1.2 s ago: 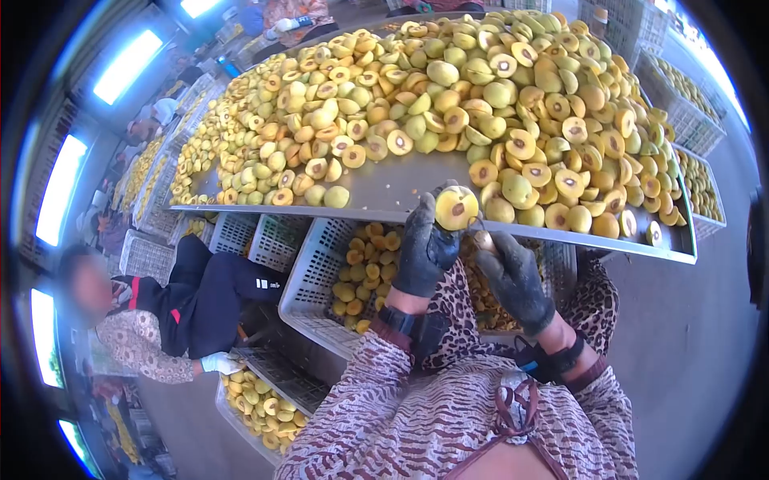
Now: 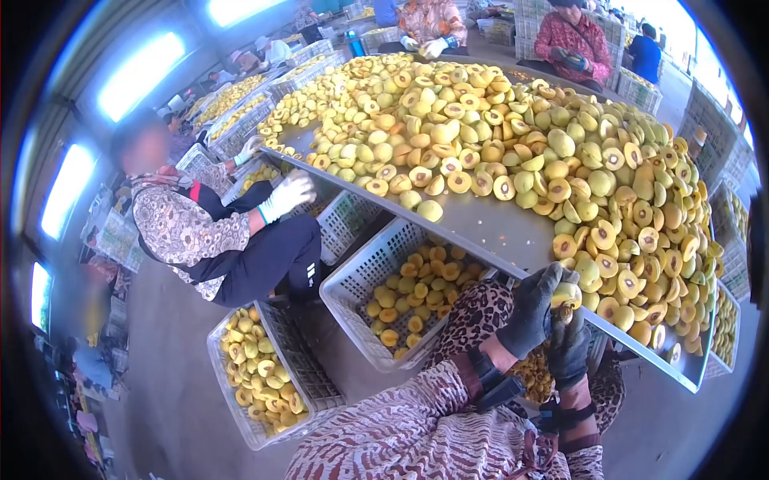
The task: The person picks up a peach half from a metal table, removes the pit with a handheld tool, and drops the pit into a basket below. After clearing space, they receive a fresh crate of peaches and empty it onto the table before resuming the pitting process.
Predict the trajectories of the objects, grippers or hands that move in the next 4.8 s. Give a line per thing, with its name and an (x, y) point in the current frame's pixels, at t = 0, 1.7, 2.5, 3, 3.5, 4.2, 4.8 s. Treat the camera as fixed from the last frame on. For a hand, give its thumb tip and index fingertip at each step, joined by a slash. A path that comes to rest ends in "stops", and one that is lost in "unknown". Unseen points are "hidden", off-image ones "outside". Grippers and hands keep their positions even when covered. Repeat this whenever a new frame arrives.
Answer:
small pitting tool: (565, 314) (579, 349) (576, 350) (560, 352) (549, 354) (572, 393) (577, 337)
yellow peach half: (566, 296) (610, 342) (597, 339) (580, 337) (436, 266) hidden hidden
yellow peach half: (565, 246) (565, 246) (565, 246) (565, 246) (563, 243) (560, 238) (589, 320)
left hand: (558, 273)/(572, 278) (612, 321)/(613, 321) (607, 316)/(601, 320) (589, 295)/(590, 318) (430, 251)/(439, 246) (559, 232)/(554, 232) (572, 293)/(589, 293)
right hand: (556, 318)/(567, 295) (570, 350)/(561, 341) (571, 349)/(553, 362) (572, 351)/(561, 358) (543, 369)/(547, 366) (562, 402)/(574, 400) (566, 348)/(567, 349)

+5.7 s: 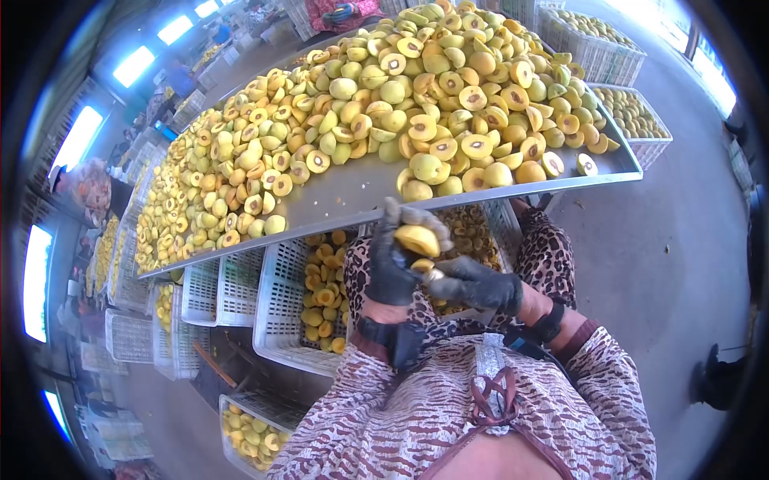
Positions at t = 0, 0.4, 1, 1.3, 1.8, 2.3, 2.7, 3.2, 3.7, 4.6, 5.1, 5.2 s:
small pitting tool: (431, 274) (441, 271) (471, 257) (488, 248) (500, 212) (473, 202) (452, 213) (445, 215) (429, 246) (477, 233) (464, 208) (459, 215)
yellow peach half: (427, 167) (427, 167) (419, 152) (414, 143) (477, 173) (459, 179) (438, 194) (430, 196) (418, 224) hidden hidden hidden
yellow peach half: hidden hidden hidden hidden (422, 164) (422, 164) (422, 164) (422, 164) (422, 164) (424, 164) (447, 197) (443, 203)
left hand: (379, 204)/(408, 220) (299, 214)/(309, 214) (365, 155)/(361, 146) (385, 149)/(399, 136) (432, 158)/(467, 151) (421, 160)/(451, 161) (404, 170)/(436, 174) (399, 175)/(429, 180) (391, 185)/(423, 204) (423, 156)/(425, 153) (419, 193)/(440, 176) (417, 198)/(445, 185)
right hand: (430, 283)/(420, 286) (442, 278)/(454, 277) (480, 288)/(484, 289) (487, 253)/(493, 257) (495, 228)/(503, 230) (464, 216)/(462, 212) (445, 226)/(444, 225) (439, 228)/(444, 228) (428, 253)/(424, 264) (469, 247)/(475, 255) (460, 216)/(454, 233) (455, 226)/(450, 240)

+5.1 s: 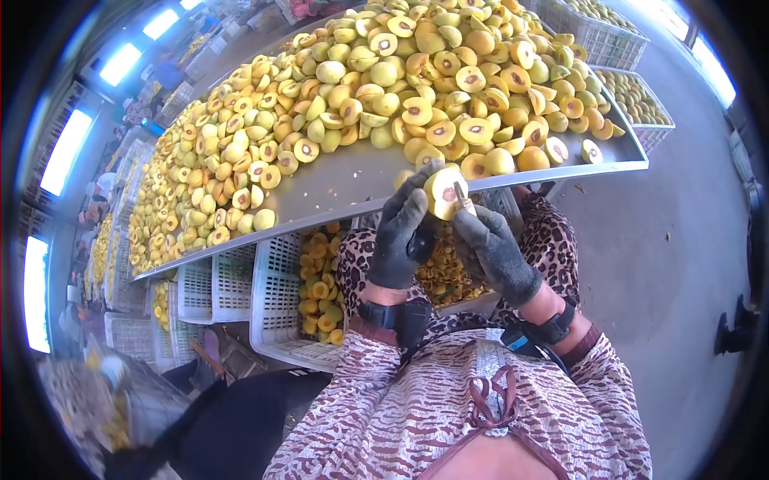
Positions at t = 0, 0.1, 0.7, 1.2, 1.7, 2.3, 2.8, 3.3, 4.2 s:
small pitting tool: (465, 203) (459, 210) (451, 221) (445, 222) (450, 234) (437, 245) (443, 250) (444, 245) (428, 256)
yellow peach half: (446, 192) (442, 197) (435, 215) (426, 217) (432, 220) (422, 231) (430, 232) (437, 224) (392, 211)
left hand: (415, 189)/(438, 168) (413, 193)/(443, 176) (395, 190)/(440, 192) (388, 191)/(430, 195) (408, 199)/(429, 213) (386, 197)/(429, 210) (403, 194)/(440, 216) (413, 190)/(443, 207) (335, 186)/(388, 184)
right hand: (460, 212)/(454, 230) (454, 222)/(450, 236) (444, 237)/(454, 237) (439, 236)/(449, 237) (443, 242)/(450, 246) (431, 261)/(427, 255) (438, 269)/(427, 279) (441, 255)/(437, 271) (430, 274)/(416, 261)

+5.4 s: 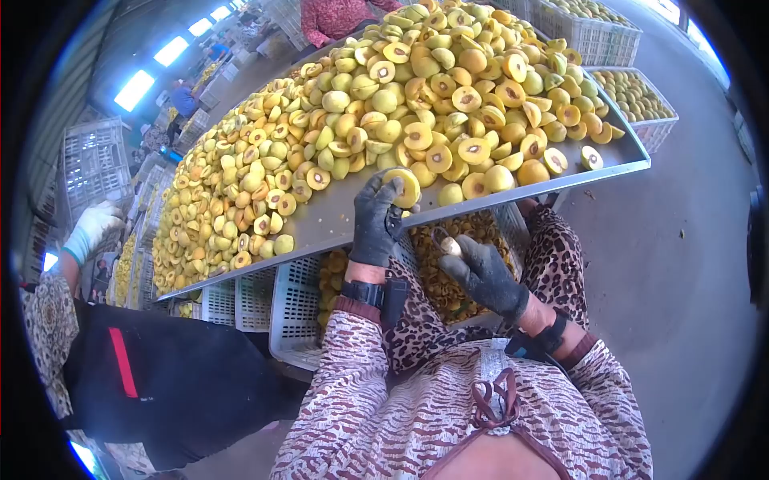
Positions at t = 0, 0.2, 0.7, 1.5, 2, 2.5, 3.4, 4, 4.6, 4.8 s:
small pitting tool: (447, 244) (456, 226) (459, 241) (446, 276) (455, 253) (448, 249) (450, 252) (447, 259) stops
yellow peach half: (401, 188) (441, 213) (451, 228) (328, 254) hidden hidden hidden hidden hidden hidden
yellow peach half: (400, 210) (400, 210) (400, 210) (400, 210) (394, 197) (427, 234) (429, 248) (426, 258) (424, 253) (421, 253)
left hand: (403, 183)/(408, 180) (411, 201)/(429, 189) (415, 206)/(442, 209) (303, 233)/(316, 232) (389, 185)/(399, 182) (393, 218)/(429, 210) (399, 225)/(428, 223) (404, 234)/(428, 234) (396, 231)/(424, 228) (391, 231)/(420, 229)
right hand: (444, 262)/(453, 260) (449, 246)/(459, 242) (452, 256)/(458, 253) (437, 288)/(442, 304) (448, 268)/(453, 277) (440, 267)/(449, 265) (443, 269)/(460, 267) (443, 265)/(460, 267) (435, 272)/(447, 265) (437, 274)/(449, 267)

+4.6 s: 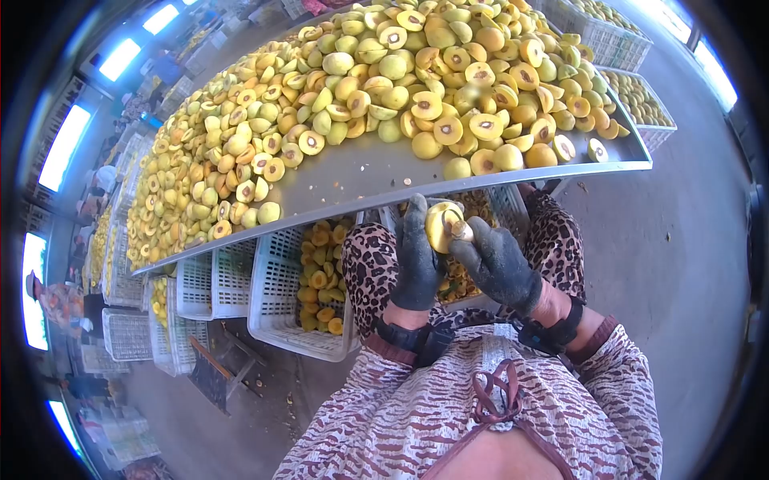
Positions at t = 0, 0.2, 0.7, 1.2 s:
small pitting tool: (460, 229) (462, 232) (462, 239) (479, 236)
yellow peach half: (445, 226) (437, 226) (438, 236) (459, 234)
left hand: (411, 200)/(440, 199) (404, 200)/(434, 200) (416, 216)/(444, 216) (459, 224)/(451, 203)
right hand: (454, 247)/(466, 241) (455, 250)/(467, 244) (461, 253)/(473, 247) (474, 247)/(483, 249)

